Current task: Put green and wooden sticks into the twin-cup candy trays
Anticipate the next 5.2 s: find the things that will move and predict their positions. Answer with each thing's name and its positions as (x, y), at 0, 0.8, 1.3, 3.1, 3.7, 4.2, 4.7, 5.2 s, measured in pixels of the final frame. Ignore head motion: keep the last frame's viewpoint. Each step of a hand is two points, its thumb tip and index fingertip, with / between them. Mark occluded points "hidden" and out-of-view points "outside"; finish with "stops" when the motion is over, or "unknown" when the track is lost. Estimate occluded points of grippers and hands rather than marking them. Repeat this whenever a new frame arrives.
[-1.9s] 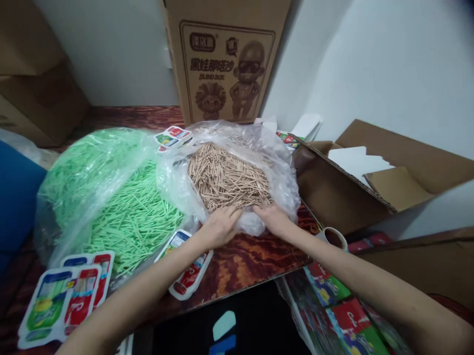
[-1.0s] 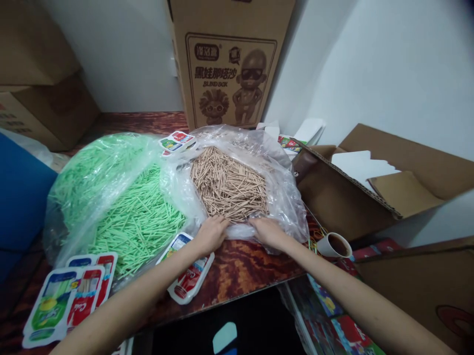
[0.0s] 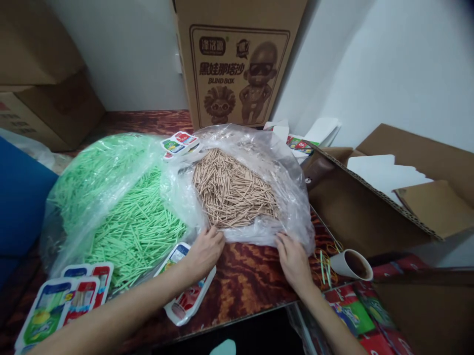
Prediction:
left hand: (221, 246)/(221, 244) (217, 246)/(223, 241) (218, 247)/(225, 239) (270, 256)/(267, 233) (258, 238)/(262, 233) (192, 214)/(194, 206) (230, 243)/(234, 241) (233, 241)/(234, 241)
right hand: (276, 241)/(273, 234) (291, 212)/(300, 198) (296, 196)/(296, 193) unknown

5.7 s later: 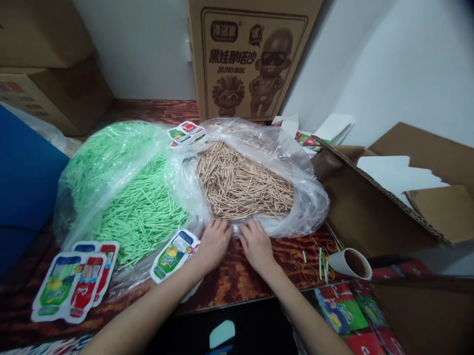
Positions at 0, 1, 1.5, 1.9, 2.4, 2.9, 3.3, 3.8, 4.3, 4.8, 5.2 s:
green and red twin-cup candy pouch: (178, 259) (178, 259) (178, 259) (178, 259) (178, 259) (182, 271) (184, 284) (173, 289) (180, 283) (175, 287) (175, 286)
left hand: (229, 235)/(232, 231) (228, 240)/(232, 226) (199, 264)/(206, 252) (164, 262)/(161, 252) (159, 255)/(161, 257) (169, 267)/(166, 269) (169, 266)/(168, 280) (151, 272)/(148, 291) (162, 265)/(161, 280) (158, 272)/(157, 286) (157, 271)/(158, 283)
right hand: (244, 230)/(239, 226) (242, 236)/(236, 227) (241, 241)/(236, 234) (237, 236)/(235, 234) (236, 218)/(237, 222) (178, 255)/(187, 262) (173, 253)/(185, 258) (170, 203)/(164, 205) (161, 204)/(162, 204) (158, 194)/(157, 197) (145, 179)/(149, 181)

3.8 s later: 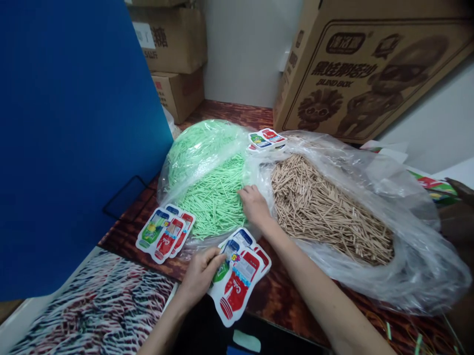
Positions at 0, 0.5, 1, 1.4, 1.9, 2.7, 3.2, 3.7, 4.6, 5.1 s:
green and red twin-cup candy pouch: (235, 279) (243, 278) (236, 279) (235, 277) (238, 277) (241, 277) (230, 242) (223, 259) (229, 268) (230, 268)
small bunch of green sticks: hidden hidden (238, 187) (243, 188) (240, 163) (255, 160) (274, 203) (288, 257) (287, 259) (275, 244)
left hand: (224, 255)/(218, 269) (234, 253)/(230, 266) (230, 258)/(224, 269) (229, 256)/(224, 266) (234, 256)/(228, 266) (238, 253)/(234, 262) (228, 222)/(227, 226) (229, 243)/(227, 242) (228, 248)/(225, 248) (225, 248)/(224, 249)
right hand: (243, 199)/(236, 199) (235, 198)/(234, 198) (236, 188)/(235, 190) (232, 172)/(235, 175) (232, 166)/(231, 166) (250, 153)/(250, 152) (266, 201)/(263, 197) (282, 258)/(277, 255) (280, 257)/(273, 258) (268, 243)/(262, 245)

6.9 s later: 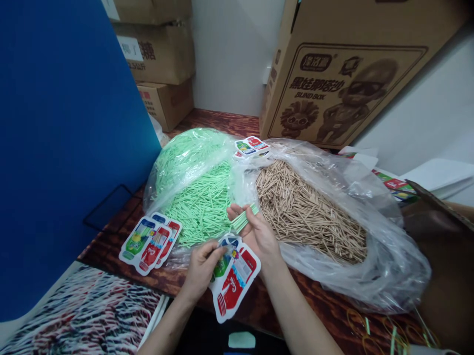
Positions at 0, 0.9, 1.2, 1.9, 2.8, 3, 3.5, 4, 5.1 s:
green and red twin-cup candy pouch: (233, 276) (237, 258) (239, 278) (258, 273) (263, 274) (262, 276) (245, 268) (238, 268) (236, 269)
small bunch of green sticks: (244, 219) (229, 248) (231, 260) hidden hidden hidden hidden hidden hidden
small bunch of brown sticks: hidden hidden hidden hidden hidden hidden hidden (307, 205) (339, 181)
left hand: (226, 248)/(222, 260) (224, 245)/(227, 245) (237, 274)/(235, 269) (258, 265)/(256, 265) (266, 271)/(262, 268) (269, 271)/(265, 271) (251, 261)/(245, 264) (243, 264)/(239, 265) (241, 265)/(236, 268)
right hand: (245, 206)/(246, 209) (247, 249)/(243, 248) (242, 257)/(256, 271) (265, 256)/(273, 269) (269, 257)/(282, 277) (267, 257)/(279, 278) (315, 217)/(309, 216) (308, 206)/(303, 207) (332, 176)/(332, 178)

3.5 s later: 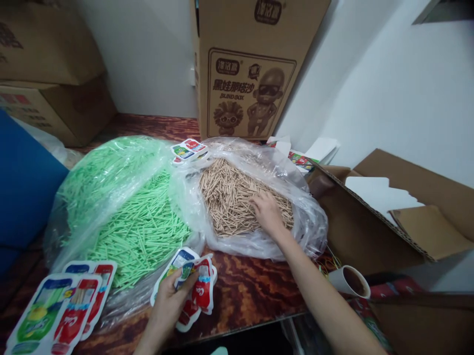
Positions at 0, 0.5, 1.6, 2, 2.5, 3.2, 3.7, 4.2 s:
green and red twin-cup candy pouch: (197, 281) (190, 285) (188, 287) (185, 282) (185, 284) (182, 288) stops
small bunch of brown sticks: hidden (247, 194) (261, 168) (235, 256) (232, 262) (221, 263) (221, 262) (215, 263)
left hand: (200, 272)/(198, 276) (192, 279)/(193, 279) (191, 280)/(190, 284) (187, 278)/(187, 276) (188, 279)/(186, 278) (183, 282)/(183, 281) (186, 282)/(188, 277) (186, 286)/(189, 277)
right hand: (253, 203)/(249, 203) (247, 194)/(244, 197) (255, 165)/(256, 167) (230, 253)/(227, 255) (227, 262)/(222, 266) (215, 263)/(208, 269) (216, 263)/(208, 268) (210, 264)/(204, 270)

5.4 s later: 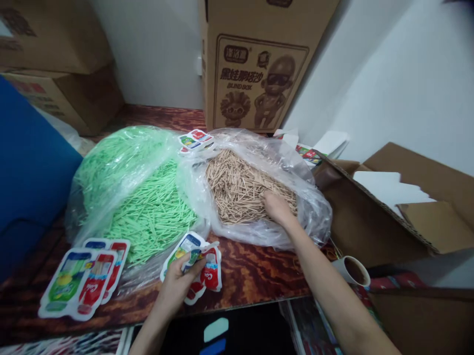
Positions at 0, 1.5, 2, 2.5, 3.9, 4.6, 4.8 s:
green and red twin-cup candy pouch: (204, 264) (195, 263) (71, 293) (98, 270) (90, 265) (78, 274) (78, 274)
left hand: (209, 260)/(207, 264) (199, 258)/(202, 257) (75, 284)/(72, 278) (96, 266)/(81, 257) (91, 246)/(68, 240) (138, 204)/(133, 195) (157, 186)/(155, 178)
right hand: (263, 200)/(264, 201) (210, 259)/(201, 257) (220, 254)/(216, 251) (199, 264)/(198, 267) (174, 209)/(173, 212) (164, 199)/(164, 201) (154, 208)/(159, 209)

